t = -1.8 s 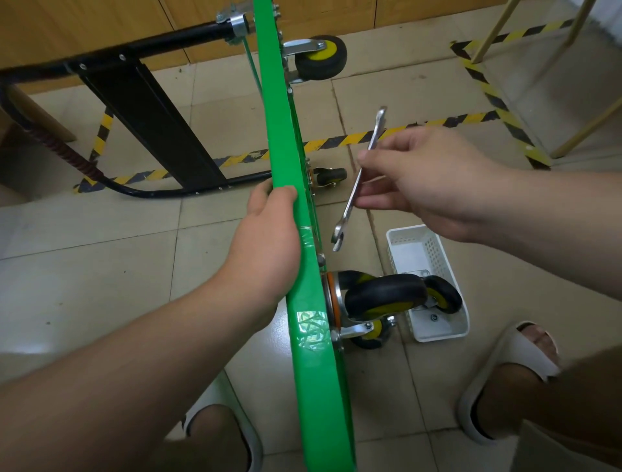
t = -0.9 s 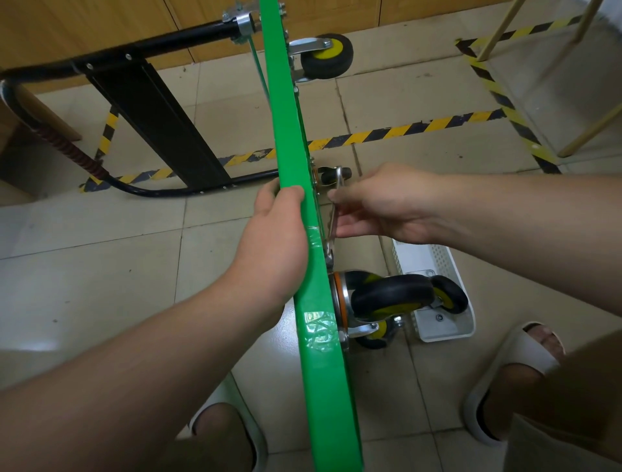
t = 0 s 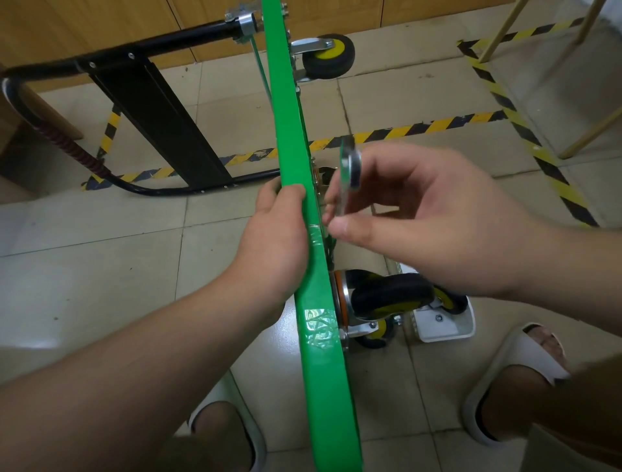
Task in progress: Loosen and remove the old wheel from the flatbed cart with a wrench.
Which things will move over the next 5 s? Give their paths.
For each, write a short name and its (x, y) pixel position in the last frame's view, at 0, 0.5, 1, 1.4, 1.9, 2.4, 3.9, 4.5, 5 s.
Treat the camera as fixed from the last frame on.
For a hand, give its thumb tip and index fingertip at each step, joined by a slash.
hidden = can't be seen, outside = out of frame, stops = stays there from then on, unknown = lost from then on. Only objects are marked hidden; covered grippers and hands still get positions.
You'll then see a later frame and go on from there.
silver open-ended wrench: (340, 209) (350, 177) (367, 192) (350, 212) (328, 203) (326, 189) (349, 216) (331, 190) (336, 208)
right hand: (338, 229)/(337, 208) (352, 188)/(344, 166) (370, 167)/(365, 177) (350, 191)/(350, 201) (319, 180)/(317, 187) (324, 194)/(324, 183) (350, 195)/(348, 204) (322, 166)/(325, 170) (331, 224)/(330, 205)

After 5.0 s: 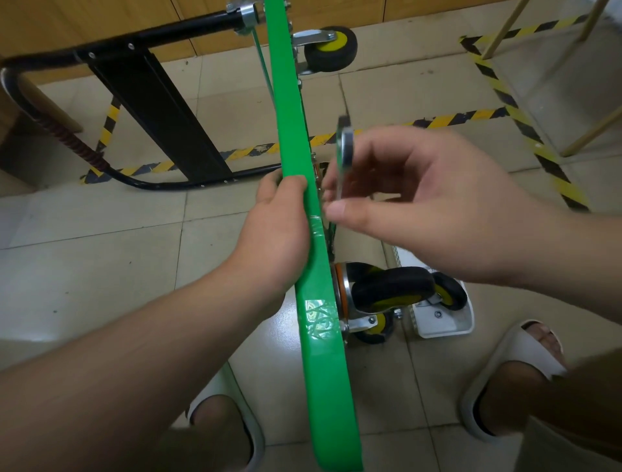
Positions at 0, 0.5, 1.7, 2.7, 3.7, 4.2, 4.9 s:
silver open-ended wrench: (338, 198) (339, 182) (338, 203) (342, 260) (355, 200) (336, 202) (335, 186)
left hand: (302, 177)/(307, 181) (305, 179)/(304, 180) (297, 178)/(305, 174) (308, 191)/(297, 176) (297, 176)/(305, 178) stops
right hand: (334, 213)/(332, 195) (339, 199)/(332, 175) (332, 182)/(333, 191) (338, 261)/(331, 238) (358, 174)/(357, 185) (331, 178)/(332, 189) (330, 202)/(329, 183)

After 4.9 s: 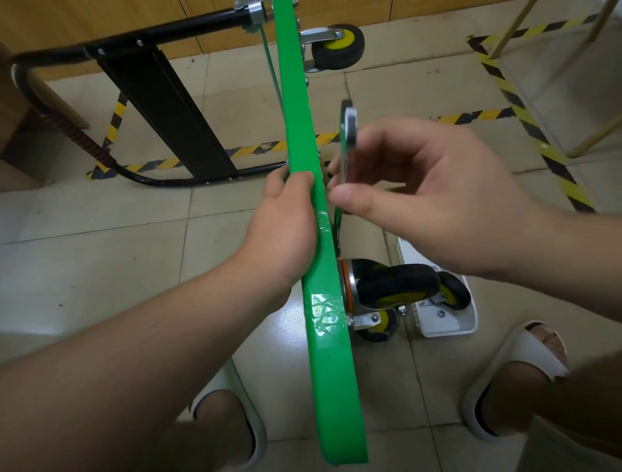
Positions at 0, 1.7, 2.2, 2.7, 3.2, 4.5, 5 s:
silver open-ended wrench: (343, 182) (341, 185) (334, 180) (348, 185) (375, 178) (340, 223) (355, 162)
right hand: (338, 197)/(337, 178) (336, 159)/(337, 165) (329, 186)/(330, 172) (345, 201)/(341, 177) (379, 150)/(372, 164) (334, 246)/(333, 223) (355, 172)/(350, 149)

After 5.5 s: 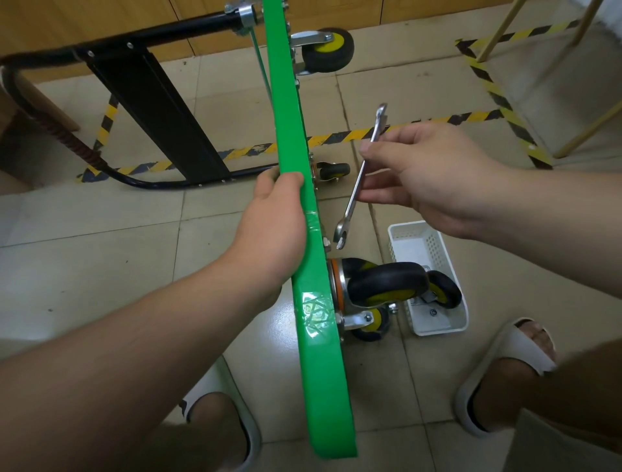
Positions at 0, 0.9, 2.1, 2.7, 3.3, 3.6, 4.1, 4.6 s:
silver open-ended wrench: (361, 176) (309, 168) hidden (423, 211) (414, 261) (416, 291) (417, 322) (418, 326)
left hand: (294, 174)/(301, 176) (295, 174)/(301, 172) (291, 178)/(292, 173) (294, 175)/(300, 174) (295, 175)/(297, 178) (296, 175)/(299, 178) (298, 174)/(308, 189) (298, 175)/(309, 192)
right hand: (363, 148)/(361, 157) (321, 154)/(316, 145) (349, 201)/(337, 174) (413, 174)/(409, 162) (415, 276)/(411, 270) (414, 303)/(414, 302) (425, 324)/(415, 322) (427, 329)/(423, 328)

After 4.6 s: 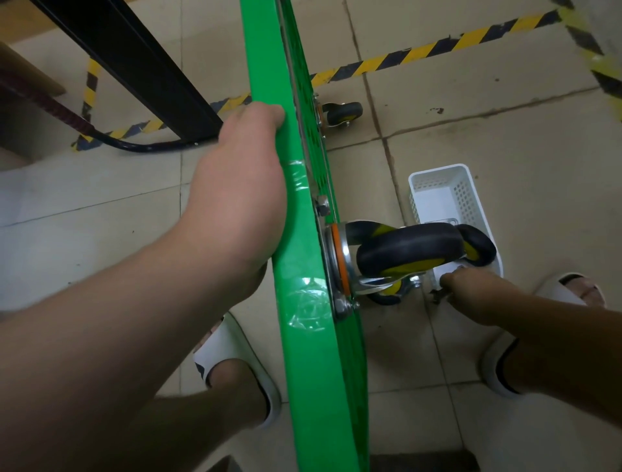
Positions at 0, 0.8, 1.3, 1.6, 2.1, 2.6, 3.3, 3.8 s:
silver open-ended wrench: (445, 291) (459, 294) stops
small silver hex nut: (323, 205) (323, 205) (323, 205) (324, 202) (323, 204) (325, 205) (338, 186) (386, 167)
left hand: (279, 108)/(297, 133) (273, 107)/(289, 111) (268, 107)/(277, 101) (269, 106)/(277, 98) (273, 110)/(285, 108) (274, 108)/(283, 109) (273, 111)/(285, 115) (277, 110)/(290, 115)
right hand: (454, 290)/(449, 289) (450, 226)/(444, 214) (347, 159)/(356, 180) (313, 173)/(357, 210) (314, 200)/(327, 207) (314, 176)/(323, 205) (341, 208)/(337, 185) (379, 169)/(382, 167)

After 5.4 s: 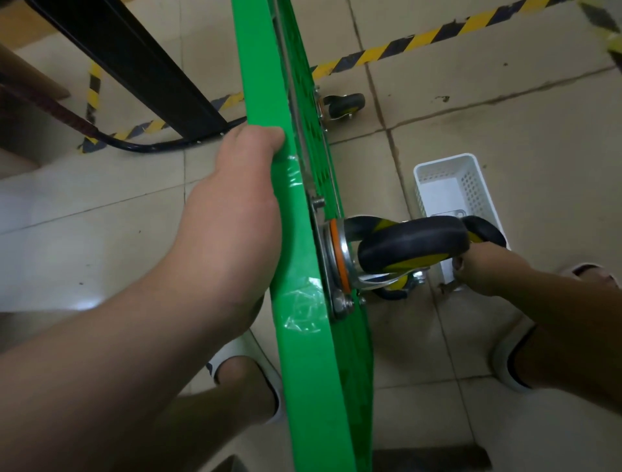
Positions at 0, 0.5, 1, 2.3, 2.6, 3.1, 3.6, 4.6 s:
silver open-ended wrench: (457, 282) (475, 292) (496, 304) hidden hidden hidden hidden outside

